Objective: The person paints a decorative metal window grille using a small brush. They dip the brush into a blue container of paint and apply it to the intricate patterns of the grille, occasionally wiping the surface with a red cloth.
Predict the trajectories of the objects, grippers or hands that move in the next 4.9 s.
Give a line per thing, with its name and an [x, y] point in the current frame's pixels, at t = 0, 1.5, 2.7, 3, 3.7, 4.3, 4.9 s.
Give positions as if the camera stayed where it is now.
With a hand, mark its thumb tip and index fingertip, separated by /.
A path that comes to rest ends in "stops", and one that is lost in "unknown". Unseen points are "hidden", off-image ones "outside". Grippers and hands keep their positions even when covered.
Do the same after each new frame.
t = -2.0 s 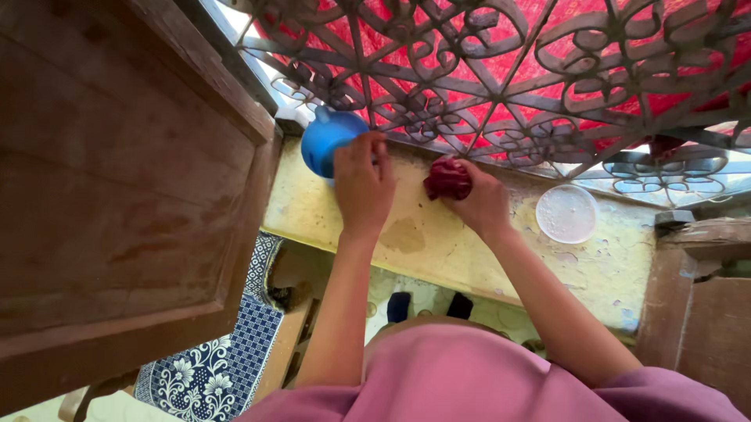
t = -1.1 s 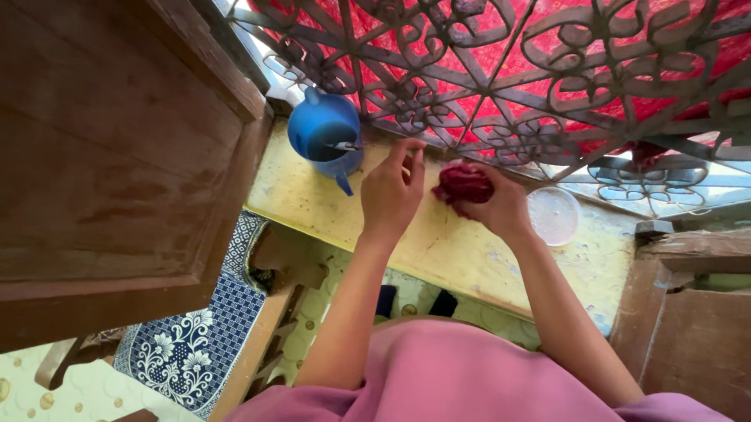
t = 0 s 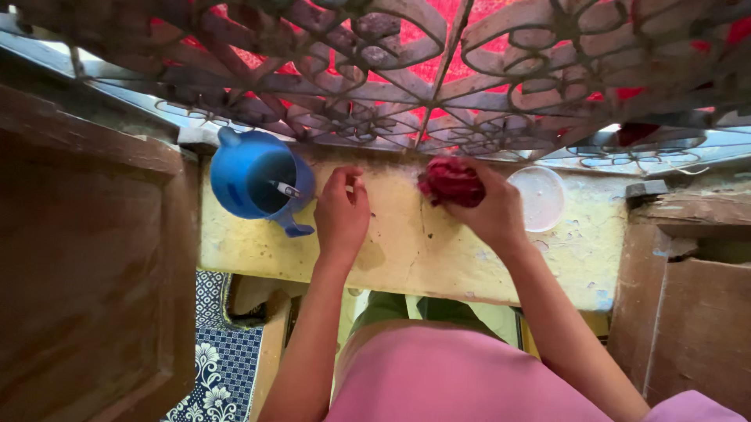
dark red cloth: [452, 183] [442, 150] [443, 165] [439, 165] [439, 166] [443, 166] [448, 166]
left hand: [360, 184]/[358, 175] [380, 139]/[380, 133] [380, 156]/[381, 152] [384, 153]/[386, 150] stops
right hand: [444, 204]/[463, 159] [437, 167]/[453, 137] [439, 179]/[454, 147] [437, 180]/[448, 148] [435, 180]/[446, 148] [441, 176]/[449, 148] [444, 176]/[457, 147]

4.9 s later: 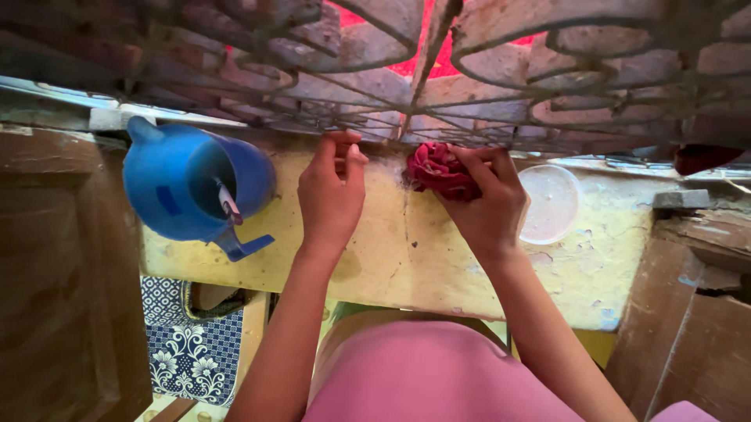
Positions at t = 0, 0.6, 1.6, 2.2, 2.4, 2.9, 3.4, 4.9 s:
left hand: [358, 150]/[356, 142] [361, 152]/[354, 140] [364, 139]/[364, 134] [375, 149]/[375, 143] [371, 150]/[372, 144] [371, 149]/[372, 145] [374, 150]/[375, 148] [371, 155]/[371, 153]
right hand: [436, 183]/[453, 146] [428, 184]/[444, 143] [445, 191]/[448, 154] [445, 200]/[456, 159] [451, 199]/[453, 155] [453, 202]/[457, 159] [455, 201]/[459, 159] [442, 202]/[447, 160]

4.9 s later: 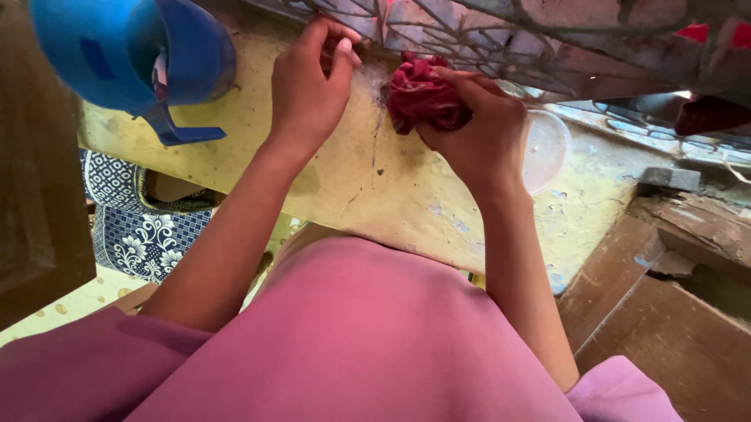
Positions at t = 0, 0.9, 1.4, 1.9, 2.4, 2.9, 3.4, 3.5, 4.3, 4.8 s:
dark red cloth: [424, 95] [447, 102] [463, 98] [470, 98] [451, 116] [468, 120] [477, 98] [461, 101] [447, 125] [468, 157]
left hand: [349, 42]/[351, 39] [341, 49]/[343, 43] [342, 51]/[344, 46] [342, 55]/[343, 52] [347, 57]/[351, 53] [350, 68]/[352, 62] [341, 57]/[345, 50] [337, 58]/[341, 50] [248, 77]/[253, 67] [248, 97]/[255, 87]
right hand: [419, 121]/[437, 68] [441, 131]/[464, 83] [452, 114]/[486, 74] [457, 119]/[491, 77] [445, 148]/[469, 95] [464, 156]/[480, 96] [461, 127]/[495, 66] [446, 130]/[480, 75] [421, 153]/[473, 100] [439, 176]/[495, 137]

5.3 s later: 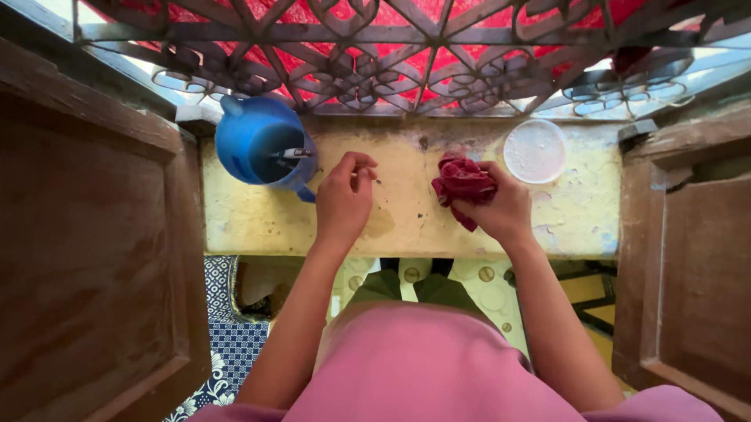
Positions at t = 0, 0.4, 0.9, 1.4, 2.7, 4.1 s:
dark red cloth: [464, 185] [466, 190] [513, 216] [530, 227] [444, 180] [330, 219]
left hand: [364, 171]/[370, 166] [369, 174]/[376, 169] [379, 184]/[385, 180] [406, 180]/[412, 177] [302, 276]/[308, 270] [243, 336]/[251, 325]
right hand: [455, 203]/[474, 167] [454, 205]/[478, 174] [495, 232]/[523, 199] [511, 241]/[546, 223] [443, 201]/[452, 163] [340, 232]/[336, 208]

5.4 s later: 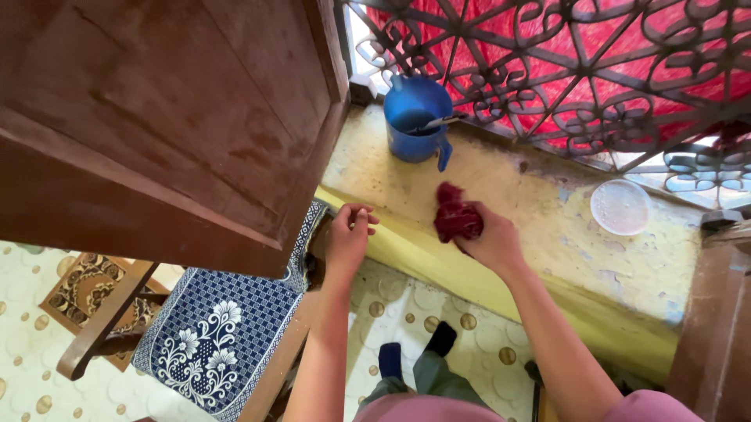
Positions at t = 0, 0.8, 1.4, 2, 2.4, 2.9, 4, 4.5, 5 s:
dark red cloth: [456, 216] [515, 168] [493, 146] [446, 149] [428, 156] [392, 201] hidden [482, 182] [482, 182]
blue plastic jug: [418, 118] [418, 118] [402, 113] [356, 123] [346, 134] [349, 141] [421, 126] [425, 142] [425, 142]
small brush: [435, 123] [435, 123] [435, 123] [435, 123] [435, 123] [435, 123] [441, 139] [454, 144] [446, 138]
left hand: [362, 212]/[368, 211] [412, 121]/[390, 139] [370, 95]/[379, 119] [317, 117]/[334, 135] [305, 132]/[320, 150] [307, 136]/[319, 153] [396, 117]/[391, 133] [383, 104]/[381, 106] [385, 88]/[388, 91]
right hand: [456, 238]/[466, 207] [514, 177]/[535, 153] [488, 153]/[511, 123] [445, 157]/[455, 128] [425, 167]/[432, 136] [399, 211]/[391, 182] [438, 138]/[447, 116] [483, 123]/[477, 125] [485, 136]/[488, 139]

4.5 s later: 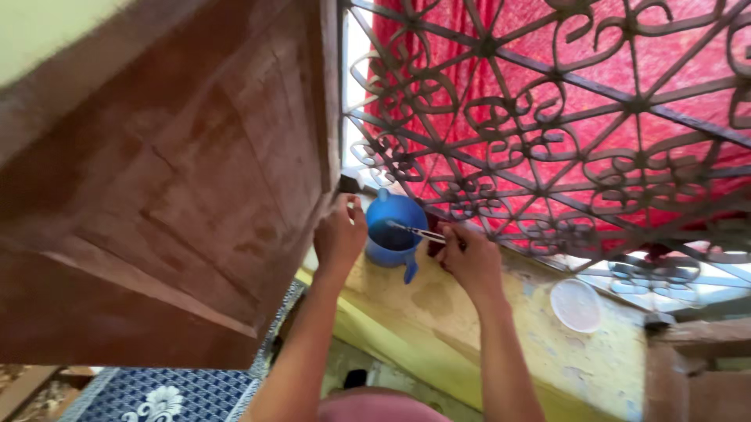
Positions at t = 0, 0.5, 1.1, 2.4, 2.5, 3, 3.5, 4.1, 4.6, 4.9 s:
small brush: [418, 232] [414, 214] [677, 247] outside outside outside outside outside outside outside
left hand: [359, 204]/[357, 204] [362, 191]/[364, 191] [457, 164]/[455, 164] [680, 158]/[676, 155] [657, 166]/[655, 164] [584, 193]/[588, 192] [588, 194]/[593, 193] [568, 204]/[573, 206] [580, 196]/[581, 196] [579, 194]/[580, 193]
right hand: [446, 230]/[441, 229] [448, 238]/[449, 239] [628, 302]/[600, 298] outside outside [731, 319]/[737, 302] [718, 312]/[726, 295] [686, 278]/[676, 264] [696, 290]/[692, 267] [682, 291]/[692, 278]

